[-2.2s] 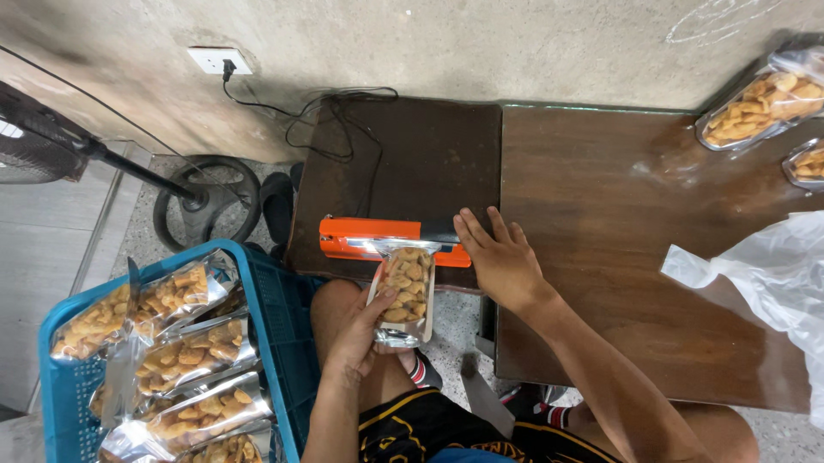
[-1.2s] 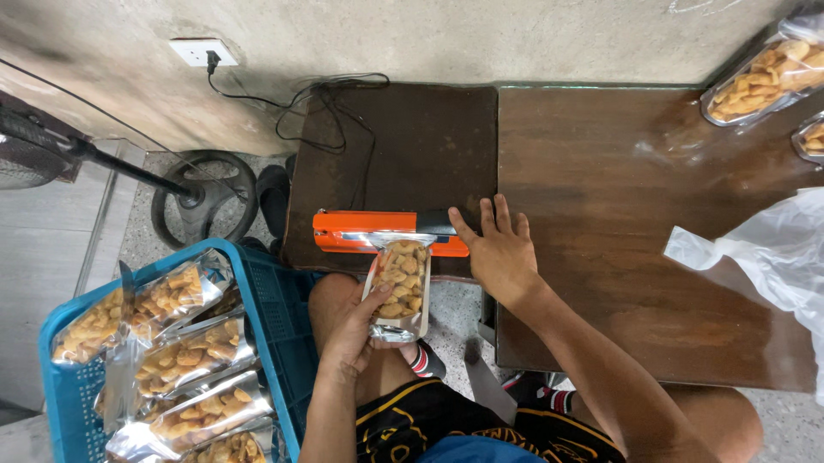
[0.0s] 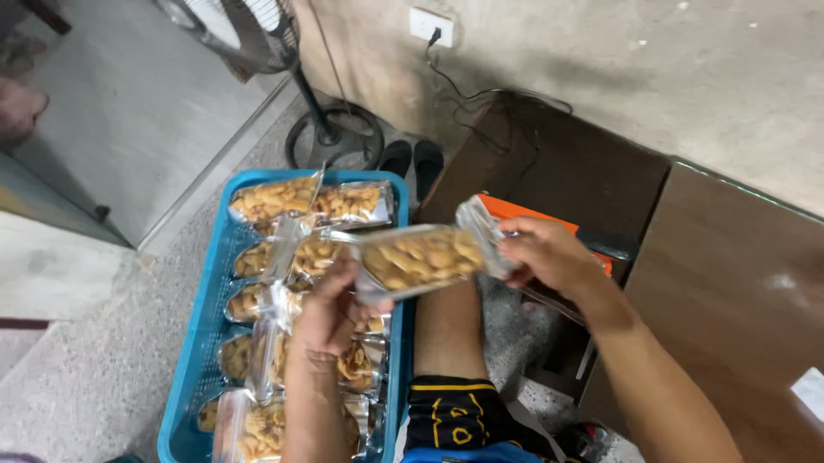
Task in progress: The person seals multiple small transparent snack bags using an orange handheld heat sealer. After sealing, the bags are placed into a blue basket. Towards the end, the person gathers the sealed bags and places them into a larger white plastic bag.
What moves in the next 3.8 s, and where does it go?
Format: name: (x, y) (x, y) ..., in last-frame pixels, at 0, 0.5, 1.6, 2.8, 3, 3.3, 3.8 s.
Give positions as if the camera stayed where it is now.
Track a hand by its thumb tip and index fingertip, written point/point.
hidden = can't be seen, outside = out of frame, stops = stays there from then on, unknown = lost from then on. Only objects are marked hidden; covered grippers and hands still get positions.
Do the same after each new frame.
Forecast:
clear snack pouch: (422, 258) (283, 243) hidden (278, 245) stops
clear snack pouch: outside outside outside (579, 348) (523, 299) (521, 288) (516, 294)
left hand: (360, 273)/(369, 250) (289, 257)/(263, 243) (823, 279)/(823, 261) (590, 348)/(586, 326) (536, 301)/(532, 293) (528, 282)/(532, 274) (525, 281)/(528, 273)
right hand: (503, 247)/(493, 234) (332, 263)/(331, 242) outside (681, 307)/(678, 284) (650, 277)/(645, 230) (642, 278)/(623, 234) (637, 298)/(612, 250)

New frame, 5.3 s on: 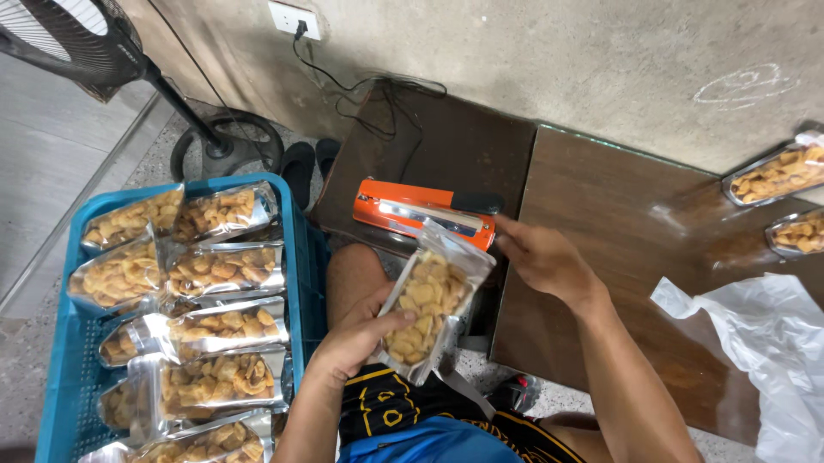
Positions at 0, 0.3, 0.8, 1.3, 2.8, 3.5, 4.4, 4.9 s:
clear snack pouch: (429, 304) (416, 314) (154, 329) hidden hidden (159, 328) stops
clear snack pouch: (798, 234) (798, 234) (798, 234) (798, 234) (784, 247) (467, 293) (428, 275) (423, 274)
orange heat sealer: (424, 215) (424, 215) (424, 215) (424, 215) (424, 215) (424, 215) (440, 221) (442, 218)
left hand: (412, 315)/(423, 291) (380, 356)/(385, 298) (132, 354)/(82, 348) (221, 290)/(222, 280) (710, 246)/(702, 218) (474, 285)/(481, 287) (433, 253)/(439, 252) (431, 256)/(438, 256)
right hand: (502, 242)/(493, 216) (459, 266)/(454, 273) (226, 311)/(216, 293) (246, 320)/(234, 291) outside (548, 237)/(541, 190) (529, 253)/(508, 213) (529, 256)/(508, 213)

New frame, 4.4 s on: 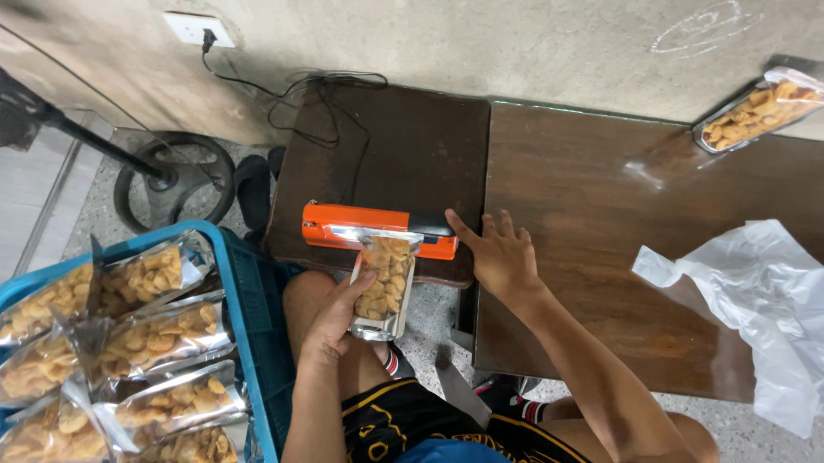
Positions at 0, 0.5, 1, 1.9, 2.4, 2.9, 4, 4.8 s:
clear snack pouch: (384, 282) (383, 281) (400, 303) outside hidden hidden hidden outside
clear snack pouch: (757, 111) (757, 111) (757, 111) (757, 111) (757, 111) (757, 111) (751, 117) (408, 296)
left hand: (371, 272)/(383, 264) (370, 275)/(383, 268) (386, 297)/(393, 288) outside/(192, 416) unknown
right hand: (479, 249)/(450, 210) (479, 252)/(449, 211) (495, 241)/(468, 192) (342, 404)/(339, 402) unknown

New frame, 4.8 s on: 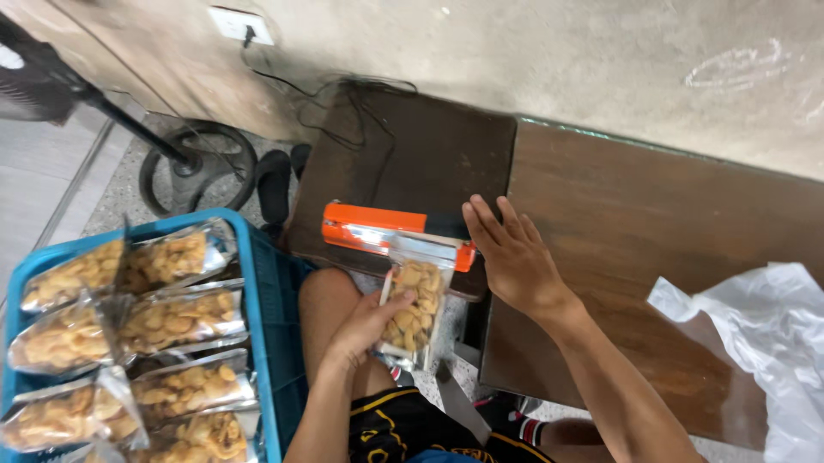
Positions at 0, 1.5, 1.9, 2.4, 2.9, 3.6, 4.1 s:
clear snack pouch: (413, 302) (400, 285) (400, 285) (422, 312) (437, 356) outside outside
left hand: (414, 296)/(422, 295) (393, 272)/(403, 281) (393, 271)/(405, 280) (415, 303)/(425, 304) (431, 379)/(438, 334) outside outside/(103, 456)
right hand: (497, 249)/(475, 209) (490, 261)/(471, 221) (491, 261)/(472, 220) (520, 259)/(504, 205) (480, 293)/(469, 272) outside outside/(186, 432)

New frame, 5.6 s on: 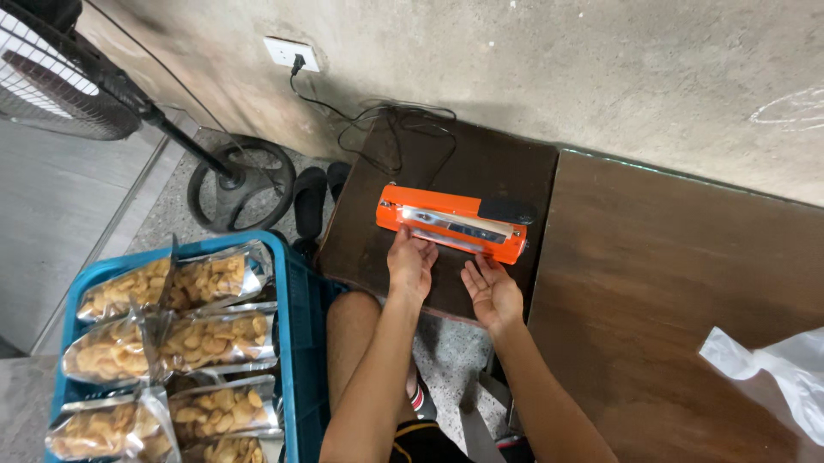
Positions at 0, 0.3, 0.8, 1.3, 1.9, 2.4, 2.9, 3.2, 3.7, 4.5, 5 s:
orange heat sealer: (452, 224) (464, 182) (476, 153) stops
black power plug with cord: (297, 63) (297, 63) (297, 63) (297, 63) (297, 63) (314, 69) (308, 70) (355, 92) (381, 86) hidden hidden
left hand: (423, 242)/(417, 221) (436, 208)/(426, 184) (402, 200)/(390, 191) (332, 146)/(336, 157) (314, 119)/(328, 131) (319, 78)/(307, 77) (309, 80)/(304, 83) (359, 100)/(353, 96) (373, 105)/(374, 97) (606, 260)/(601, 271) (595, 320)/(591, 323)
right hand: (488, 270)/(486, 254) (493, 234)/(498, 217) (479, 231)/(485, 212) (406, 234)/(392, 217) (375, 203)/(365, 183) (367, 190)/(362, 176) (368, 189)/(360, 173) (371, 189)/(363, 174) (390, 235)/(384, 223) (616, 311)/(628, 295) (652, 360)/(658, 348)

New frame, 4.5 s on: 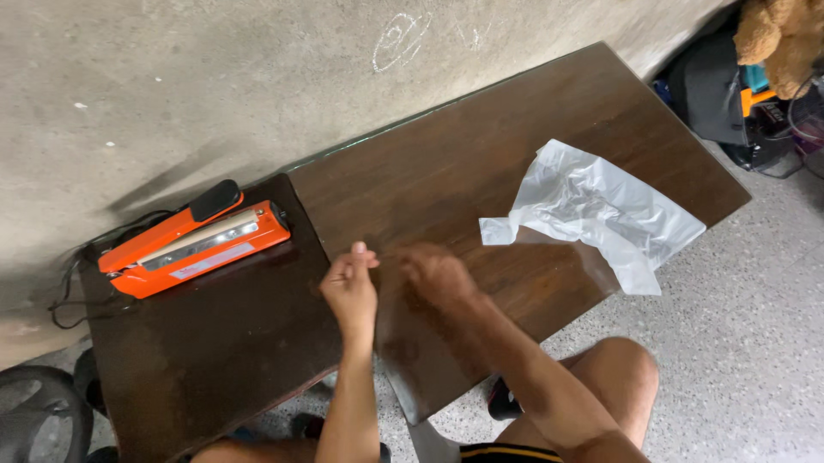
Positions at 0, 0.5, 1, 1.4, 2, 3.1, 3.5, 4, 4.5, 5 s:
white plastic bag: (599, 212) (531, 250) (424, 242) (385, 282) (424, 277) (467, 257) (461, 270) (430, 297) (434, 266) (429, 253)
left hand: (356, 248)/(365, 255) (401, 288)/(409, 288) (403, 295)/(401, 295) (406, 318)/(395, 303) (400, 337)/(370, 308) (382, 335)/(368, 316) (392, 360)/(385, 340) (428, 427)/(399, 384) outside outside
right hand: (414, 266)/(413, 248) (470, 274)/(470, 262) (411, 319)/(418, 306) (443, 288)/(450, 287) (484, 237)/(489, 236) (478, 346)/(442, 290) (482, 388)/(438, 323) (431, 397)/(413, 364) (438, 366)/(424, 326) (439, 345)/(435, 317)

